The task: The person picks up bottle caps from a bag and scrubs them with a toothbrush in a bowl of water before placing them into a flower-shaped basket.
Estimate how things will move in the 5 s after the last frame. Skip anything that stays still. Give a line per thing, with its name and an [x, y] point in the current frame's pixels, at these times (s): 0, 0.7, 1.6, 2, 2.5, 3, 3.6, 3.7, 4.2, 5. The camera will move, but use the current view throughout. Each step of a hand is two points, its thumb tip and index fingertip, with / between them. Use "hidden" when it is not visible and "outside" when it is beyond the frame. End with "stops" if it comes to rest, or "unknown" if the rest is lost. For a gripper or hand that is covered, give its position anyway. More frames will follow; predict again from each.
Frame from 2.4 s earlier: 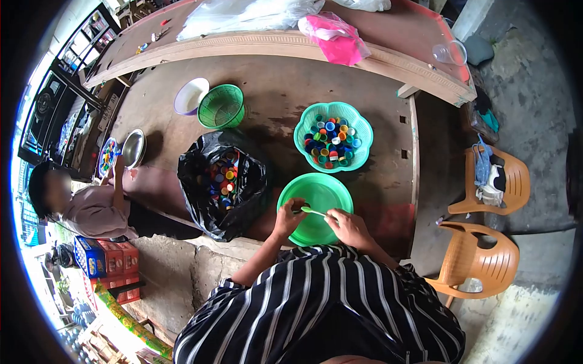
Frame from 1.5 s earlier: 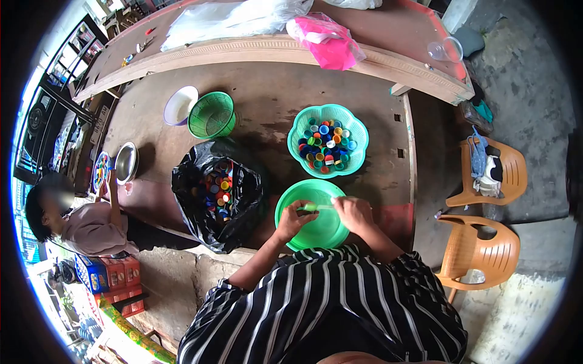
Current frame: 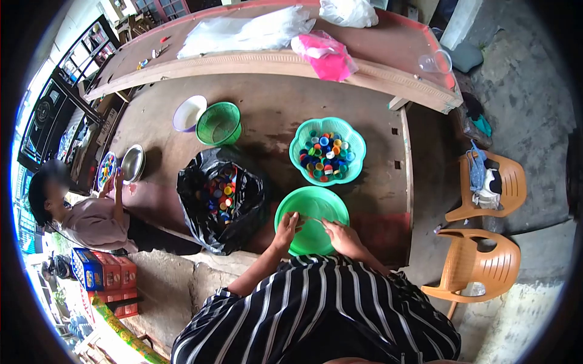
green and white toothbrush: [318, 220] [315, 218] [323, 214] [325, 214] [315, 220] [318, 226] [310, 217] [306, 226] [319, 210] [349, 213]
left hand: [294, 211]/[299, 212] [290, 211]/[295, 213] [294, 200]/[297, 202] [300, 210]/[305, 211] [294, 213]/[299, 213] [293, 213]/[299, 213] [297, 220]/[292, 213] [302, 221]/[296, 213] [305, 219]/[301, 209] [329, 167]/[325, 151]
right hand: [328, 229]/[323, 216] [326, 230]/[322, 213] [332, 226]/[326, 209] [335, 228]/[331, 213] [328, 233]/[321, 216] [327, 236]/[319, 221] [325, 228]/[319, 215] [319, 234]/[311, 222] [330, 222]/[325, 208] [356, 223]/[353, 210]

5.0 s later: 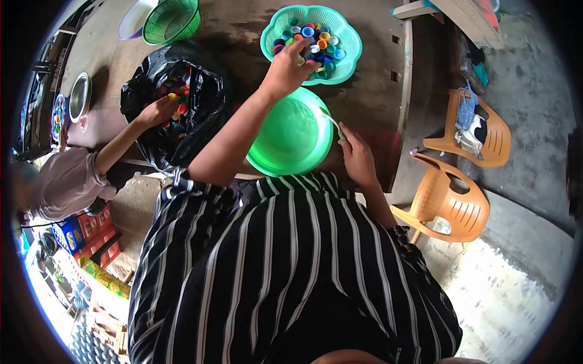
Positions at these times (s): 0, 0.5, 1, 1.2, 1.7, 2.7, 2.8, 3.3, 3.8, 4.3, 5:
green and white toothbrush: [335, 125] [348, 164] [360, 155] [357, 152] [361, 152] stops
dark blue bottle cap: hidden hidden hidden hidden hidden hidden hidden [171, 122] [168, 126] [169, 124] [246, 164]
left hand: [316, 63]/[312, 41] [401, 194]/[425, 168] [433, 303]/[456, 289] [424, 286]/[440, 272] [190, 137]/[185, 116] [183, 125]/[182, 117] [180, 121]/[177, 113] [177, 120]/[172, 113] [173, 121]/[168, 118] [174, 124]/[167, 115] [252, 167]/[249, 156]
right hand: [343, 139]/[341, 122] [346, 166]/[352, 153] [351, 173]/[359, 163] [353, 164]/[360, 156] [355, 166]/[364, 157] [359, 165]/[368, 158] [359, 166]/[368, 159] [358, 165]/[367, 159] [356, 166]/[364, 160] stops

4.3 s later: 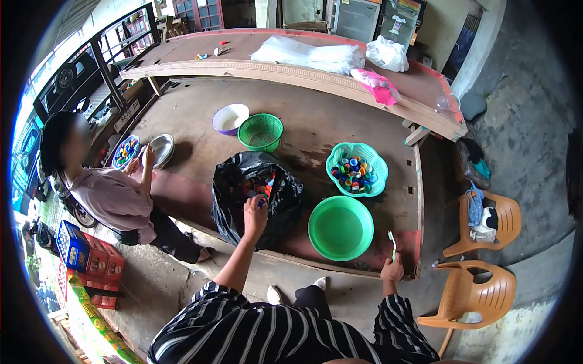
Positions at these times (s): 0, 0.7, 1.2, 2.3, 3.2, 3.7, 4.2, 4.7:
green and white toothbrush: [394, 246] [393, 246] [374, 222] [352, 237] [343, 230] [343, 230] [347, 229] [344, 225]
dark blue bottle cap: [261, 202] [317, 240] [334, 236] [335, 225] [327, 227] [327, 228] [328, 227] [323, 227]
left hand: [265, 203]/[262, 194] [320, 243]/[320, 234] [339, 239]/[339, 231] [335, 219]/[337, 219] [337, 228]/[332, 225] [334, 228]/[332, 226] [335, 229]/[333, 225] [330, 228]/[327, 225]
right hand: [390, 257]/[395, 252] [390, 257]/[395, 253] [373, 235]/[377, 228] [354, 244]/[352, 232] [352, 238]/[352, 231] [351, 237]/[353, 233] [355, 234]/[357, 229] [352, 229]/[351, 225]

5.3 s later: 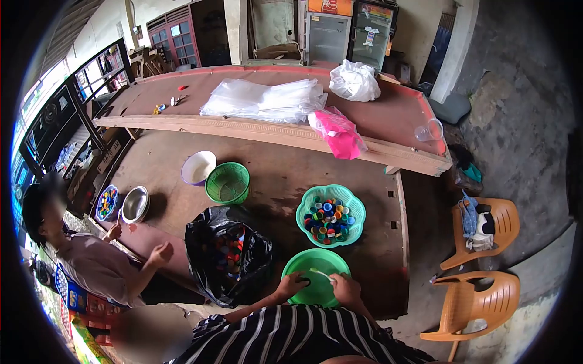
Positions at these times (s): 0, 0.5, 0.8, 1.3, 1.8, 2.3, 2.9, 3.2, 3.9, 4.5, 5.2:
green and white toothbrush: [324, 275] [322, 284] [324, 280] [319, 285] [321, 282] [325, 277] [319, 283] [325, 280] [325, 278] [317, 285] [318, 280]
left hand: [307, 280]/[305, 273] [308, 280]/[306, 275] [309, 282]/[307, 276] [307, 283]/[306, 277] [303, 282]/[303, 275] [304, 280]/[303, 272] [303, 279]/[303, 273] [303, 281]/[301, 273] [304, 280]/[300, 274] [297, 270]/[304, 270] [297, 272]/[299, 273]
right hand: [332, 281]/[331, 277] [329, 290]/[329, 282] [333, 286]/[332, 281] [328, 293]/[326, 286] [329, 285]/[328, 279] [332, 285]/[332, 278] [330, 287]/[329, 280] [332, 282]/[332, 277] [330, 284]/[330, 279] [325, 292]/[323, 285] [327, 288]/[325, 281]

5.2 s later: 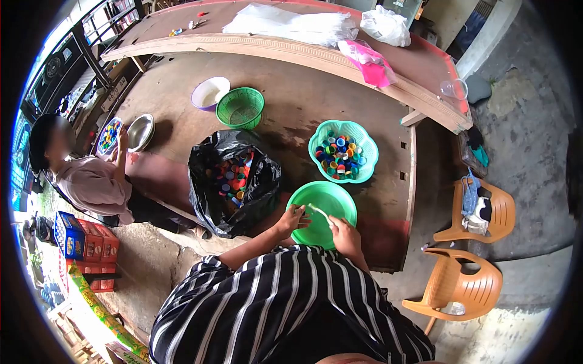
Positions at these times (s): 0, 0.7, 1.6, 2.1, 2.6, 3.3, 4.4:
green and white toothbrush: [324, 215] [350, 240] [347, 229] [328, 232] [320, 233] [328, 233] [324, 236]
dark blue bottle cap: [302, 214] [324, 198] hidden hidden hidden hidden hidden
left hand: [303, 203]/[304, 206] [327, 202]/[326, 192] [262, 194]/[262, 189] [218, 181]/[217, 178] [244, 168]/[246, 162] [249, 165]/[255, 155] [259, 162]/[260, 157]
right hand: [333, 224]/[331, 216] [359, 247]/[358, 240] [338, 243]/[344, 239] [317, 246]/[329, 244] [309, 242]/[320, 244] [312, 241]/[324, 243] [312, 242]/[327, 246]

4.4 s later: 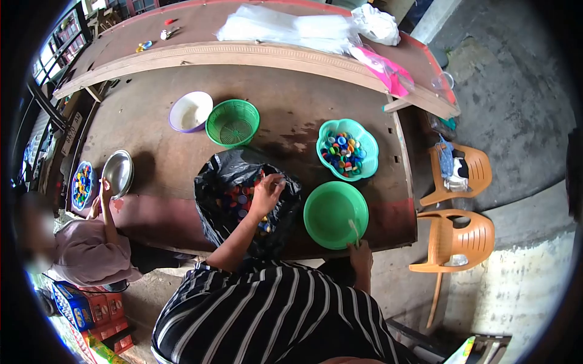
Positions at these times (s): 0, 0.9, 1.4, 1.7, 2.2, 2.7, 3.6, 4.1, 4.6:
green and white toothbrush: [356, 233] [336, 217] [351, 210] [345, 212] [348, 212] [340, 217] [349, 215] [349, 211] [343, 210]
grey-blue bottle cap: [276, 185] [326, 206] [327, 206] [327, 204] [324, 207] [326, 204] [329, 206] [329, 203] [326, 197]
left hand: [284, 181]/[282, 176] [324, 201]/[331, 202] [329, 201]/[331, 202] [331, 210]/[330, 198] [329, 212]/[328, 200] [330, 207]/[329, 199] [331, 207]/[329, 200] [332, 206]/[329, 198] [332, 202]/[330, 193]
right hand: [349, 241]/[360, 240] [343, 235]/[344, 221] [356, 223]/[355, 210] [350, 226]/[349, 216] [349, 227]/[351, 216] [345, 223]/[346, 218] [355, 220]/[358, 218] [352, 218]/[355, 215] [351, 218]/[352, 216]

